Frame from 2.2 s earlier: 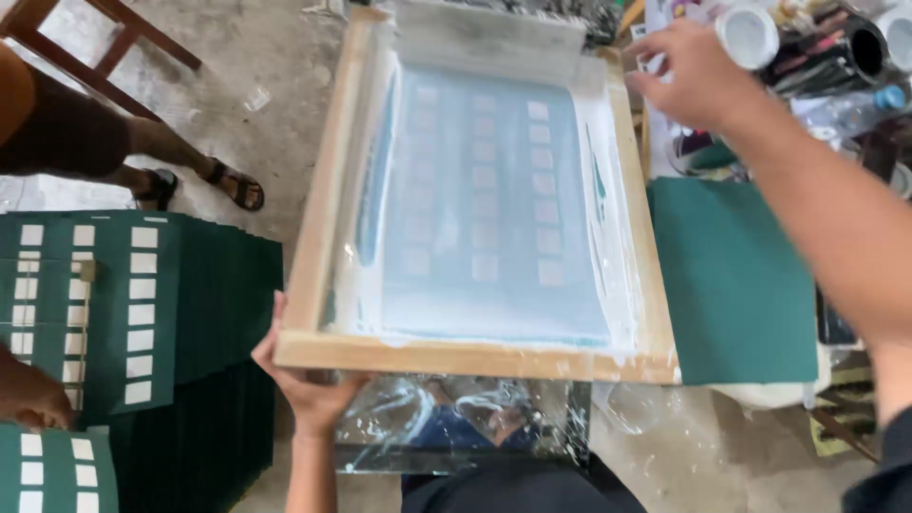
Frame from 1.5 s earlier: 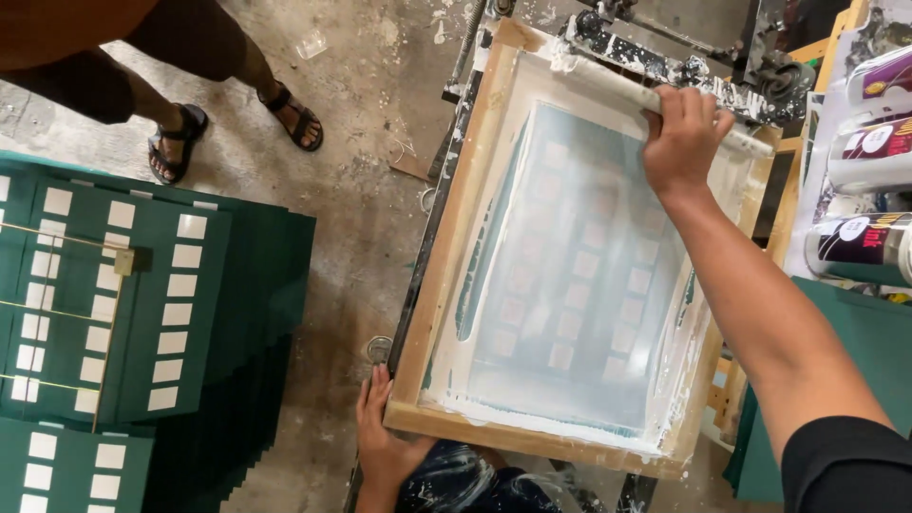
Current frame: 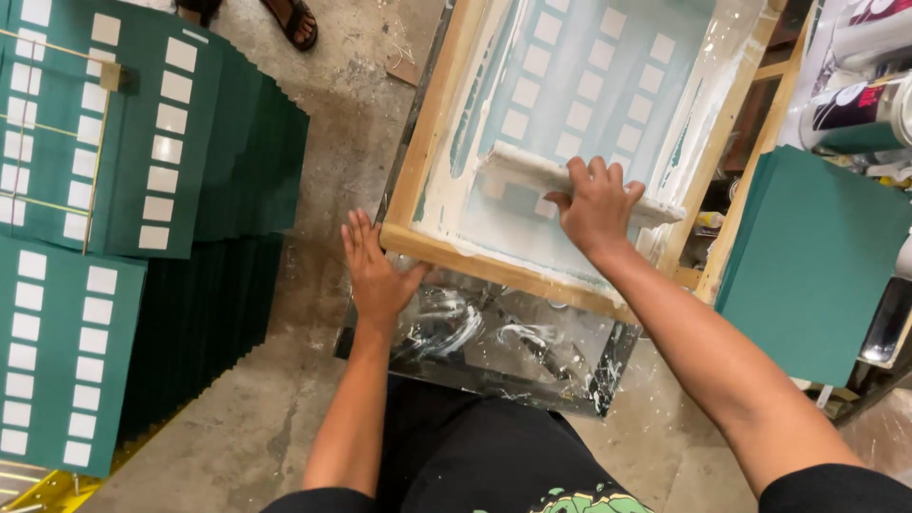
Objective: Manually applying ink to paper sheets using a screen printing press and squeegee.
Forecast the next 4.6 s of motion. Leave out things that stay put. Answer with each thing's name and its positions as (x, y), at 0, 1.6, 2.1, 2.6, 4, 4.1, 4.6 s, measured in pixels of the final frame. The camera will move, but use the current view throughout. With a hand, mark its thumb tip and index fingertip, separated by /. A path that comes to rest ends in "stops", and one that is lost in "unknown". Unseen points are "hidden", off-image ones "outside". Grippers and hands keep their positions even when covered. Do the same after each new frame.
wooden screen printing frame: (584, 107) hidden hidden (560, 155) stops
green paper sheet: (815, 264) (815, 264) (756, 247) (704, 288) (421, 198) (422, 190) (427, 179)
right hand: (548, 196)/(569, 169) (744, 402)/(745, 401) unknown

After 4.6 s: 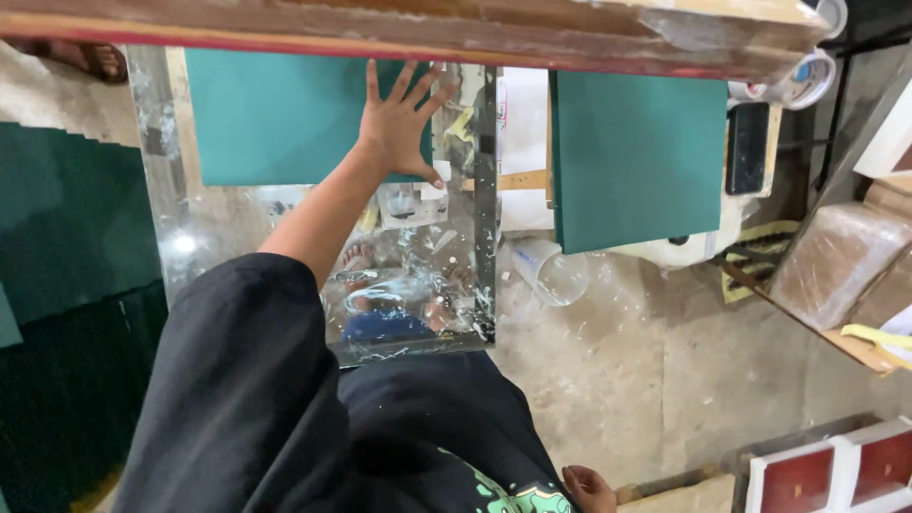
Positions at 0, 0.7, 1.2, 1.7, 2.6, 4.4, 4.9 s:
wooden screen printing frame: (428, 26) outside outside outside outside outside outside
ink-covered squeegee: hidden hidden outside outside (418, 98) outside outside
green paper sheet: (306, 114) hidden hidden hidden hidden (404, 48) hidden
left hand: (444, 186)/(446, 75) (216, 84)/outside (254, 120)/(171, 63) (245, 108)/(167, 60) (280, 125)/(192, 78) unknown
right hand: (566, 468)/(571, 468) outside outside outside (373, 98)/(380, 58) (545, 336)/(554, 337) unknown

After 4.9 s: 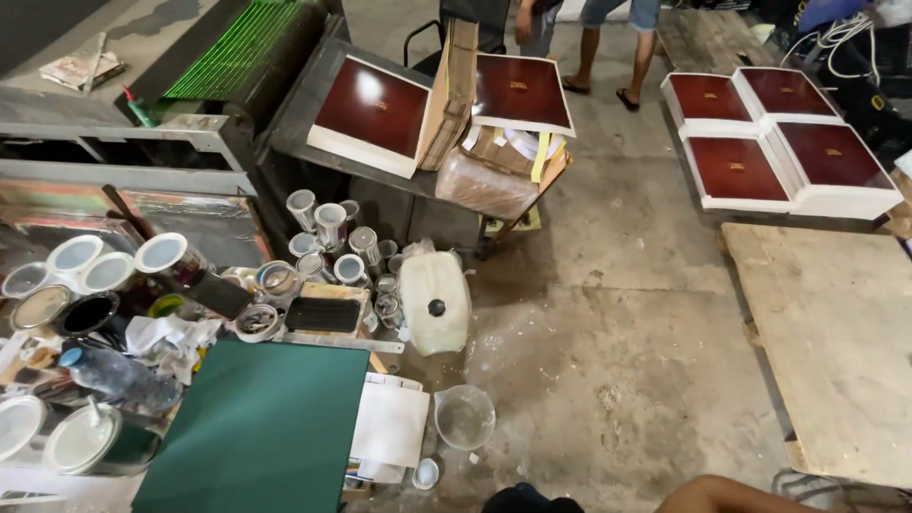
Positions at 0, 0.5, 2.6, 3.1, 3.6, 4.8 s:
green paper sheet: (256, 427) (313, 384) outside outside outside hidden

